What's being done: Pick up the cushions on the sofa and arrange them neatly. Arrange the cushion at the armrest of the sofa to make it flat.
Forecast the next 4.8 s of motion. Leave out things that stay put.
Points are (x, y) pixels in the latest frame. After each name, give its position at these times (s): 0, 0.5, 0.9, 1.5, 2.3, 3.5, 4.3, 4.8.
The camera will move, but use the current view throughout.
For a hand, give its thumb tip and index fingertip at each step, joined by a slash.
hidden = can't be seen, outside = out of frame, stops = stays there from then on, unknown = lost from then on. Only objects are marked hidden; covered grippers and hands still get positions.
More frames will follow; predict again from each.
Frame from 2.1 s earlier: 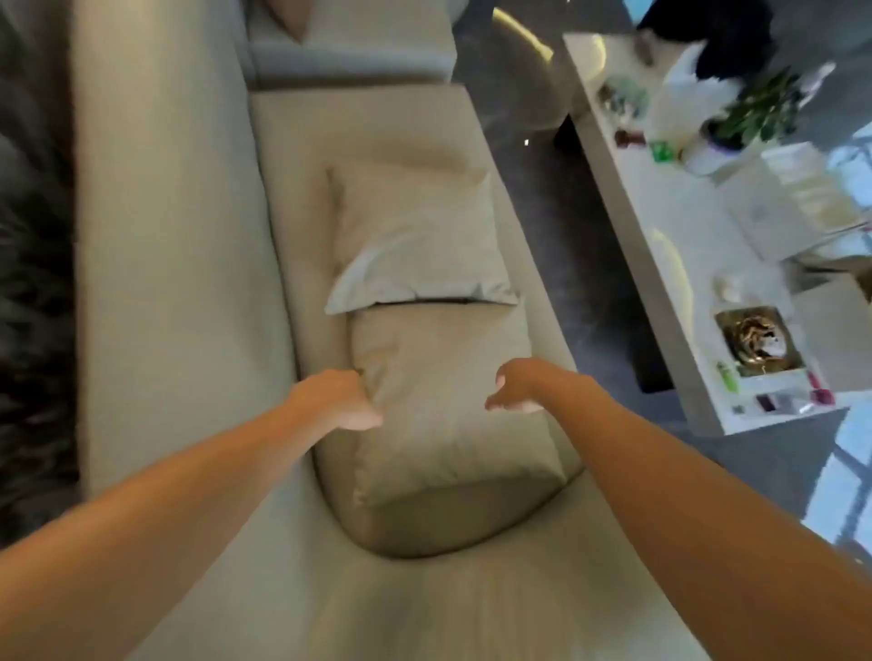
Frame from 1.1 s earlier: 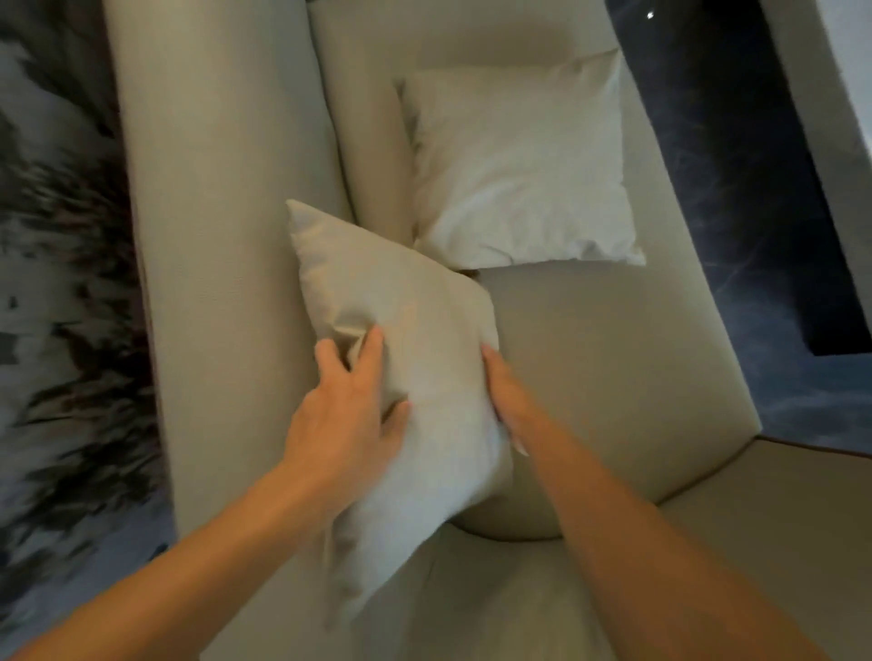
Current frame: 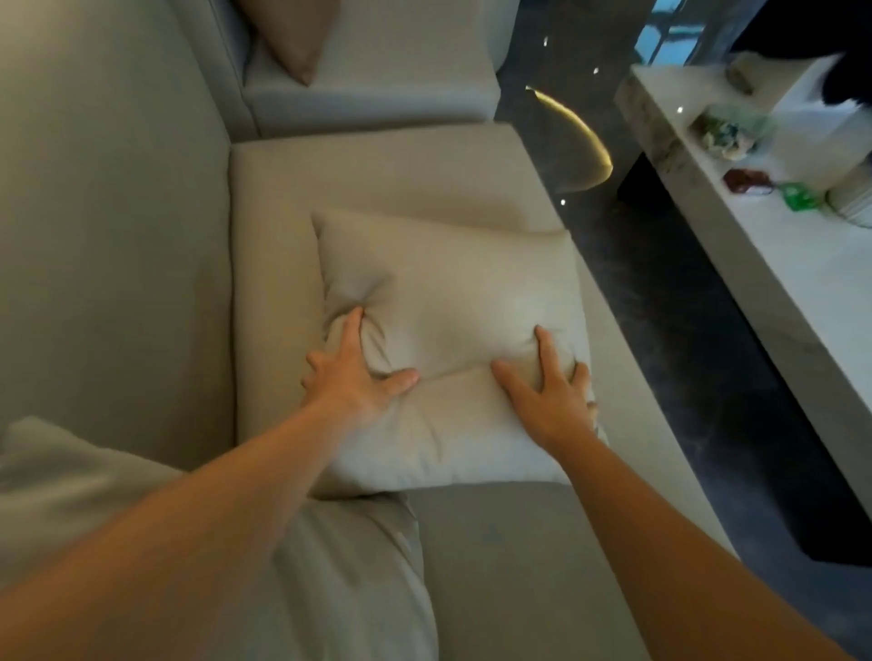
beige square cushion: (452, 348) (239, 216) (74, 166) (108, 210) stops
left hand: (423, 368)/(357, 304) (217, 162)/(155, 62) (13, 292)/(15, 199) outside unknown
right hand: (498, 358)/(542, 325) (351, 247)/(361, 279) (179, 276)/(241, 279) outside unknown

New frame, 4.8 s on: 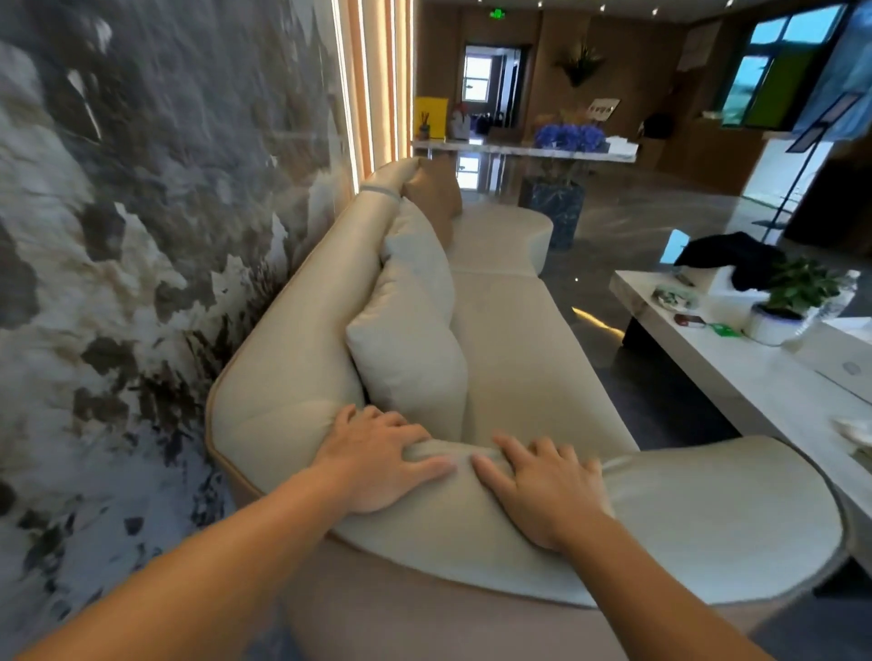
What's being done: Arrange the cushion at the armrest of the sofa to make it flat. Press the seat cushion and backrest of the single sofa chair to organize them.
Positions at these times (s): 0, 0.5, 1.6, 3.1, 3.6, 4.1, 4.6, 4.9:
cream curved sofa: (490, 402) (494, 424) stops
left hand: (455, 457)/(429, 437) outside/(468, 638) unknown
right hand: (481, 451)/(494, 432) (698, 585)/(643, 545) unknown

